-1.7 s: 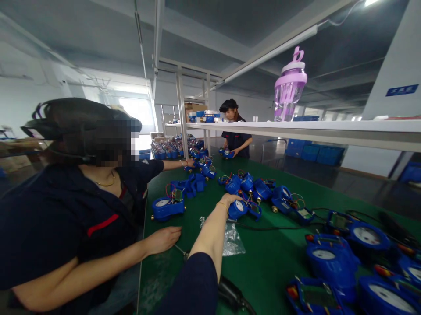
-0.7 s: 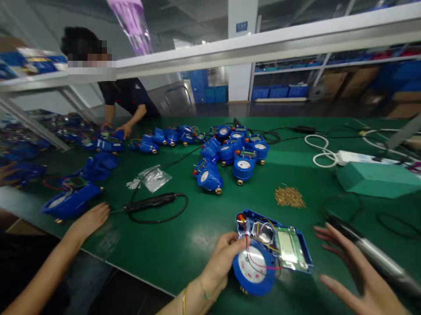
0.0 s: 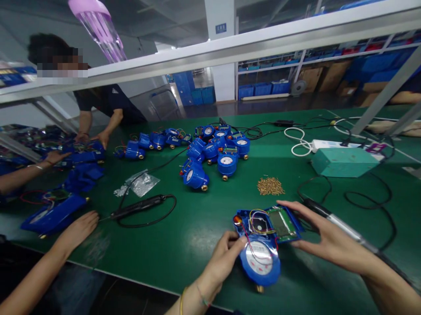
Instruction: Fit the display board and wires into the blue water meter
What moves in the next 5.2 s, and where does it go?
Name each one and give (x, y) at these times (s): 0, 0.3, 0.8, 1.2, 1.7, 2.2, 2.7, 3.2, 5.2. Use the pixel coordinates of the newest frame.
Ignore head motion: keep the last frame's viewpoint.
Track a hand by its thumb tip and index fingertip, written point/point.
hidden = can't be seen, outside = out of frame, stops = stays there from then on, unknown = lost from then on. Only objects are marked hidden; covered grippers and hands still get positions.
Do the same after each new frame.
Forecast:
LCD display board in blue tray with wires: (283, 223) (267, 217) (254, 206) (256, 207) (257, 207) (261, 209) (261, 209) (261, 211) (260, 215)
left hand: (245, 236)/(242, 239) (249, 206)/(248, 217) (244, 208)/(246, 222) (241, 208)/(241, 219) (245, 212)/(238, 215) (244, 204)/(242, 217) (247, 213)/(243, 222) (244, 216)/(242, 224) (254, 224)/(244, 224)
right hand: (289, 238)/(279, 203) (279, 228)/(261, 198) (255, 221)/(259, 193) (257, 219)/(259, 199) (262, 217)/(258, 200) (265, 220)/(265, 204) (264, 221)/(267, 206) (266, 224)/(266, 212) (268, 227)/(265, 217)

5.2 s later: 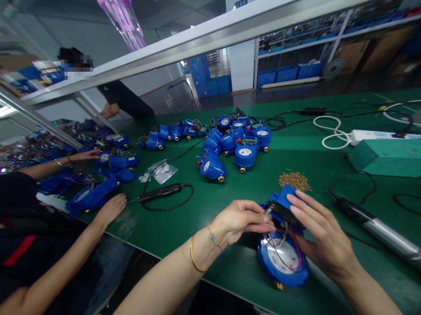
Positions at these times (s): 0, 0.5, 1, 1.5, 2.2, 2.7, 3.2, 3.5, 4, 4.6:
left hand: (278, 218)/(266, 217) (279, 216)/(270, 217) (281, 214)/(269, 217) (281, 218)/(270, 222) (278, 217)/(263, 217) (278, 216)/(265, 220) (280, 218)/(264, 223) (282, 221)/(264, 221) (280, 220)/(263, 218) (276, 217)/(266, 186)
right hand: (293, 222)/(295, 211) (294, 223)/(299, 211) (289, 222)/(298, 203) (292, 222)/(293, 204) (284, 224)/(294, 200) (282, 226)/(293, 198) (281, 225)/(295, 199) (281, 225)/(294, 199) (281, 225)/(292, 200) (282, 222)/(290, 194)

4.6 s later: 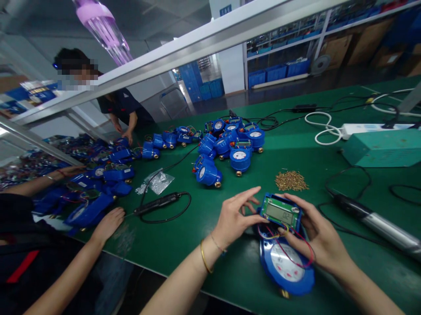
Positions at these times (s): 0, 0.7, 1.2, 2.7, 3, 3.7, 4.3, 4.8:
LCD display board in blue tray with wires: (281, 213) (278, 216) (272, 216) (273, 213) stops
left hand: (273, 223)/(262, 191) (276, 236)/(270, 201) (276, 235)/(267, 202) (270, 229)/(260, 200) (269, 228)/(259, 200) stops
right hand: (280, 227)/(285, 197) (318, 234)/(310, 209) (276, 233)/(271, 232) (295, 231)/(291, 232) (288, 230)/(291, 231) (287, 226)/(291, 227) (284, 227)/(285, 227) (283, 228)/(282, 230)

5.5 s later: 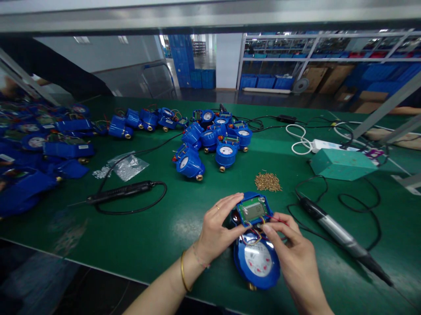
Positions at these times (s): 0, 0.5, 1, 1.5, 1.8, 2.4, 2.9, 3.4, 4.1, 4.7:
right hand: (264, 226)/(262, 231) (263, 227)/(262, 230) (264, 227)/(263, 231) (264, 225)/(264, 227) (263, 224)/(266, 224) (263, 225)/(266, 227) (260, 226)/(261, 226) (262, 223)/(262, 225) (259, 223)/(261, 227) (256, 220)/(263, 200)

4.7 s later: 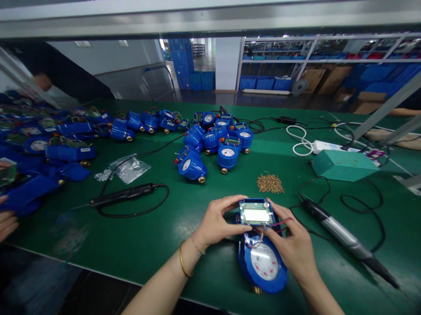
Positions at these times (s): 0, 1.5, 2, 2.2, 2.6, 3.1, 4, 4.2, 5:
LCD display board in blue tray with wires: (257, 214) (256, 217) (262, 220) (261, 221) (261, 224) (263, 225) (263, 224) (263, 223) (262, 220)
left hand: (252, 232)/(249, 199) (267, 235)/(255, 204) (272, 239)/(260, 207) (273, 240)/(261, 207) (273, 245)/(262, 209) (278, 254)/(261, 210) (277, 250)/(266, 208) (280, 253)/(266, 209) (279, 249)/(262, 204)
right hand: (260, 222)/(267, 202) (285, 255)/(278, 228) (278, 234)/(274, 233) (277, 233)/(273, 234) (278, 238)/(270, 241) (277, 240)/(271, 243) (275, 240)/(270, 240) (276, 240)/(270, 239) (287, 241)/(281, 236)

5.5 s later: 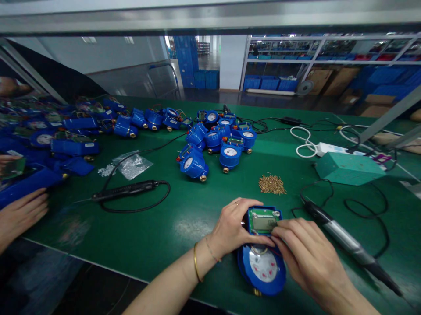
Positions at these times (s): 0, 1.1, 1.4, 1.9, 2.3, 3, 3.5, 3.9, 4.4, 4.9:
blue water meter: (262, 261) (262, 261) (262, 261) (262, 261) (262, 261) (262, 261) (262, 261) (262, 261) (273, 254) (268, 268)
LCD display board in blue tray with wires: (264, 222) (264, 226) (264, 226) (260, 223) (259, 220) (257, 217) (256, 218) (257, 219) (260, 219) (259, 240)
left hand: (280, 252)/(264, 206) (274, 244)/(264, 210) (273, 244)/(264, 210) (272, 243)/(259, 210) (270, 239)/(258, 207) (269, 235)/(255, 205) (267, 234)/(253, 204) (269, 235)/(256, 205) (272, 237)/(261, 205) (271, 262)/(258, 227)
right hand: (276, 236)/(272, 237) (288, 238)/(295, 259) (284, 233)/(289, 247) (287, 227)/(287, 237) (281, 226)/(278, 232) (265, 243)/(269, 217) (269, 232)/(269, 212) (270, 224)/(263, 225) (268, 220)/(265, 226) (267, 233)/(263, 240)

